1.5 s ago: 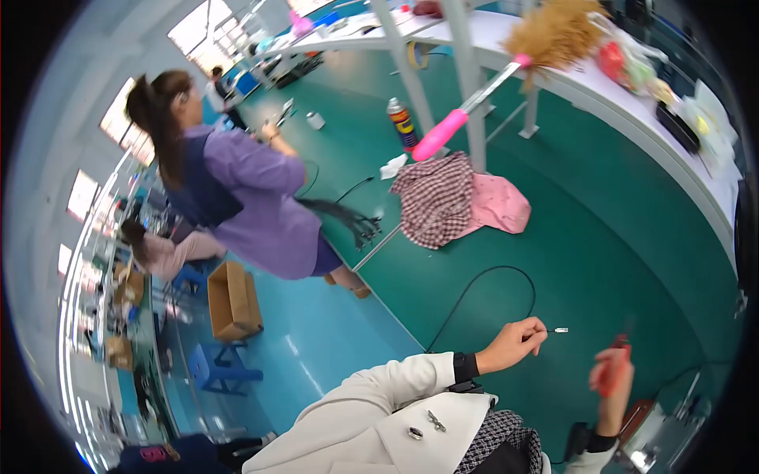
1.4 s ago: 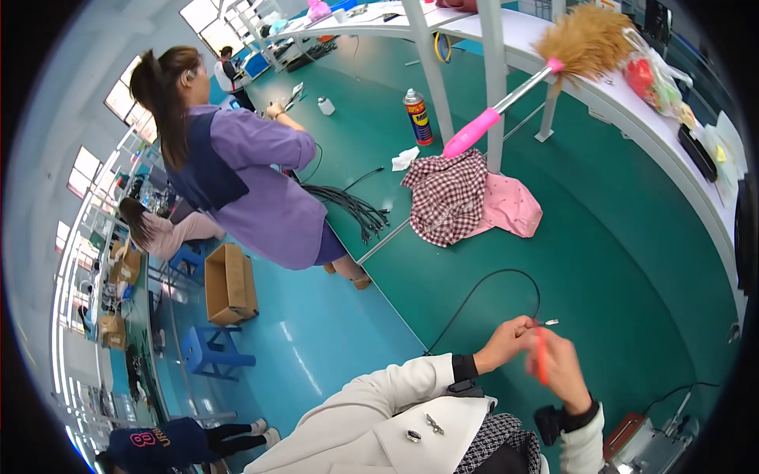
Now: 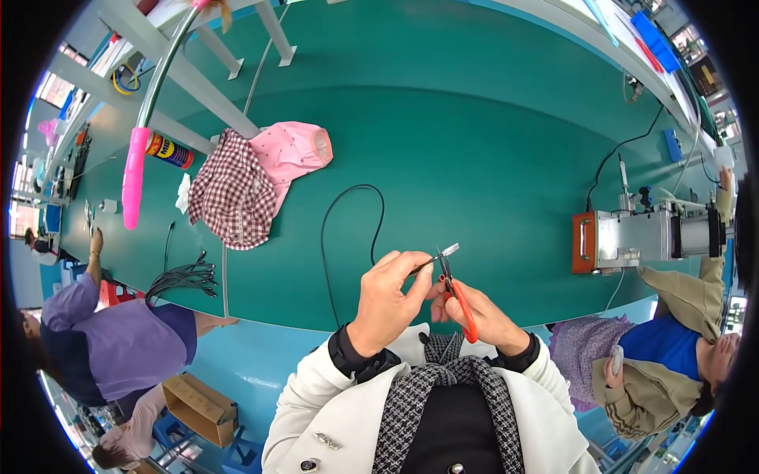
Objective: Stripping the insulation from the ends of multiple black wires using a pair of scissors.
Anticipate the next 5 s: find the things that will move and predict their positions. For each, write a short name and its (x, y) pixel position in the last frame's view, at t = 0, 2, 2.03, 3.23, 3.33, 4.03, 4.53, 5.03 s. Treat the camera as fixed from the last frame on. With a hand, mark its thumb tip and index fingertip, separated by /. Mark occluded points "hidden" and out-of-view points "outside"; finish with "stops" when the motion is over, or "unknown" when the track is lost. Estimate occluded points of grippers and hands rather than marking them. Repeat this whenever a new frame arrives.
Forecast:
black cable with metal plug: (353, 187) (355, 185) (357, 185) (366, 167) (366, 164) (381, 161) (402, 186) (386, 161)
right hand: (443, 300)/(433, 295) (437, 292)/(445, 296) (436, 293)/(445, 295) (432, 300)/(452, 288) (431, 304)/(451, 293) (429, 310)/(451, 294) (430, 303)/(459, 286) (428, 309)/(452, 290)

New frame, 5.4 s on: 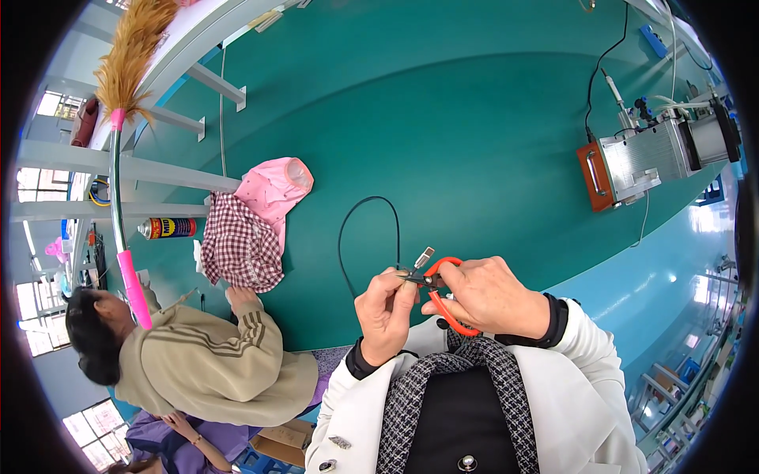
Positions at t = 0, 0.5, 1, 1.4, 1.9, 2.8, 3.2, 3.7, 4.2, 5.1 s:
red-handled scissors: (442, 289) (444, 284) (445, 280) (447, 281) (455, 270) (432, 265) (565, 132) outside (494, 243) (482, 234)
black cable with metal plug: (368, 198) (388, 203) (462, 238) (441, 248) (422, 260) (434, 310) (496, 238) (499, 237) (445, 242) (432, 215)
left hand: (413, 283)/(408, 280) (405, 282)/(407, 281) (407, 281)/(415, 282) (406, 279)/(420, 285) (412, 273)/(420, 285) (401, 267)/(413, 276) (386, 251)/(397, 253) (403, 243)/(418, 246) (423, 243)/(432, 242) (438, 267)/(433, 265)
right hand: (425, 311)/(455, 285) (431, 306)/(455, 277) (433, 301)/(461, 273) (441, 302)/(468, 272) (449, 290)/(472, 258) (433, 282)/(448, 257) (557, 124)/(540, 141) outside (481, 243)/(478, 251) (449, 259)/(451, 262)

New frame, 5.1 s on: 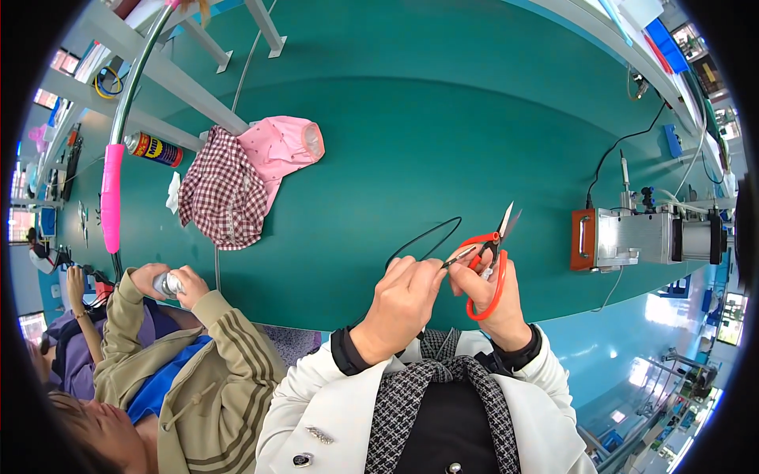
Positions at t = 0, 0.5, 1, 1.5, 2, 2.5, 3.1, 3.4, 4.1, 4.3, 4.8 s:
red-handled scissors: (491, 252) (487, 254) (476, 254) (472, 254) (454, 285) (454, 283) (452, 281) (473, 278) (442, 284) (459, 285) (467, 295)
black cable with metal plug: (451, 220) (458, 214) (463, 231) (438, 252) (473, 239) (461, 222) (466, 231) (418, 219) (444, 239) (437, 200) (488, 264)
left hand: (440, 271)/(438, 268) (437, 270)/(435, 267) (436, 266)/(434, 271) (428, 262)/(432, 272) (431, 258)/(429, 261) (432, 261)/(430, 259) (427, 262)/(425, 265) (446, 256)/(439, 262) (419, 263)/(420, 268) (437, 261)/(435, 262) (443, 280)/(442, 288)
right hand: (455, 267)/(454, 270) (453, 268)/(451, 269) (449, 263)/(448, 263) (449, 264)/(447, 271) (443, 289)/(434, 302) (441, 282)/(444, 307) (437, 280)/(442, 303) (458, 272)/(456, 301) (428, 283)/(439, 293) (441, 290)/(455, 300) (447, 304)/(457, 290)

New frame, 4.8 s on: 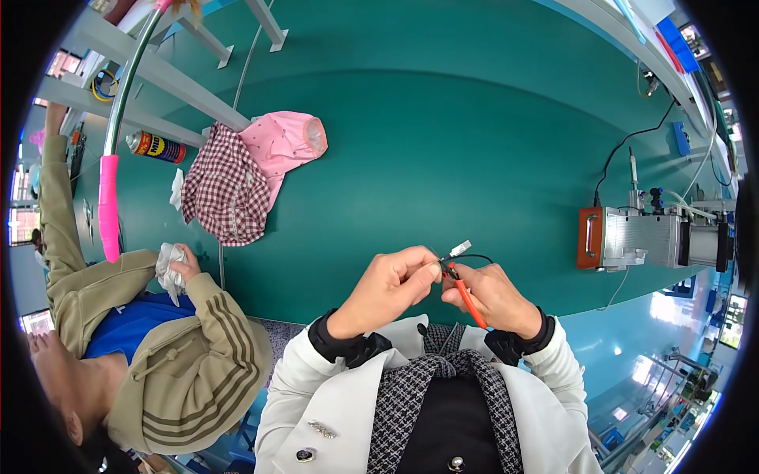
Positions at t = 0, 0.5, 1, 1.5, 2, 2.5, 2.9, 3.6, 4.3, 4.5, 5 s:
red-handled scissors: (461, 289) (461, 290) (457, 287) (452, 287) (446, 290) (452, 284) (450, 278) (453, 276) (454, 276) (453, 275) (505, 258)
black cable with metal plug: (482, 256) (452, 199) (438, 186) (424, 179) (432, 179) (500, 239) (499, 239) (426, 313) (452, 331) (457, 340) (471, 310)
left hand: (434, 272)/(433, 280) (434, 279)/(432, 270) (430, 266)/(428, 262) (427, 258)/(424, 253) (421, 257)/(419, 259) (419, 267)/(426, 279) (417, 261)/(418, 254) (414, 260)/(427, 267) (413, 254)/(425, 274) (414, 254)/(420, 278) (420, 243)/(434, 263)
right hand: (439, 297)/(452, 284) (444, 294)/(468, 292) (439, 294)/(466, 289) (433, 295)/(462, 295) (429, 299)/(460, 292) (434, 304)/(469, 286) (432, 297)/(470, 282) (439, 300)/(479, 281) (441, 301)/(479, 281) (441, 302)/(479, 280) (473, 265)/(486, 253)

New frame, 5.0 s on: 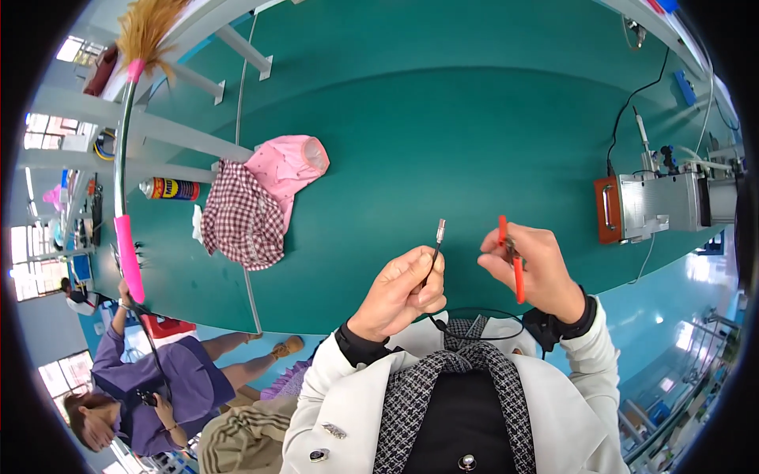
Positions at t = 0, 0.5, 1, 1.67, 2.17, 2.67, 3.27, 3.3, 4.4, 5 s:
red-handled scissors: (510, 255) (496, 263) (483, 274) (491, 268) (496, 245) (482, 246) (459, 273) (460, 274) (472, 232) (479, 241)
black cable with metal plug: (480, 310) (465, 312) (463, 329) (461, 338) (462, 314) (452, 317) (446, 326) (447, 326) (451, 316) (456, 312)
left hand: (424, 251)/(440, 269) (435, 270)/(453, 274) (442, 274)/(447, 268) (457, 271)/(457, 267) (445, 269)/(449, 268) (435, 276)/(439, 276) (423, 295)/(421, 290) (423, 295)/(420, 290) (425, 281)/(420, 272) (425, 280)/(434, 271)
right hand: (479, 266)/(491, 252) (465, 266)/(458, 254) (467, 263)/(459, 253) (476, 260)/(474, 253) (466, 246)/(469, 238) (458, 252)/(461, 246) (438, 275)/(435, 269) (438, 276)/(435, 269) (450, 247)/(453, 258) (452, 255)/(451, 267)

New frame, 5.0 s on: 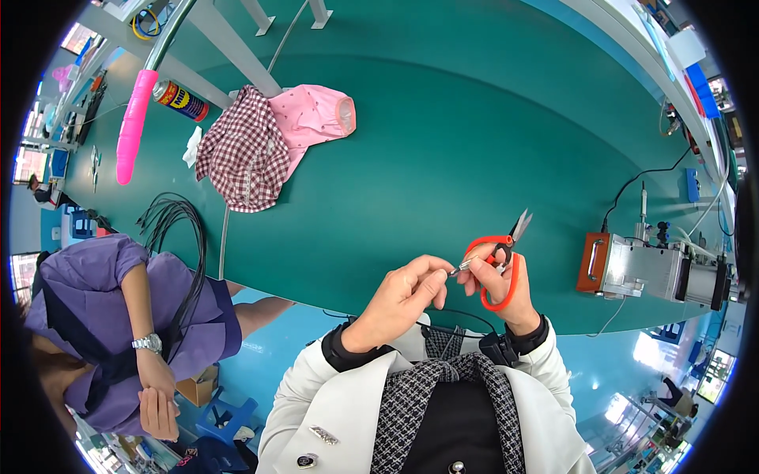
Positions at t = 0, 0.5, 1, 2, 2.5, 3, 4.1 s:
red-handled scissors: (503, 255) (486, 242) (431, 247) hidden hidden (297, 433) (302, 473)
black cable with metal plug: (464, 313) (440, 315) (443, 277) (362, 385) (355, 409) (349, 433) (345, 472)
left hand: (445, 276)/(452, 270) (442, 264)/(439, 245) (374, 260)/(363, 260) outside outside outside (387, 471)/(383, 463)
right hand: (475, 260)/(470, 270) (463, 241)/(463, 246) (411, 253)/(415, 249) (318, 327)/(330, 322) (294, 391)/(294, 391) (299, 432)/(298, 426) outside/(313, 470)

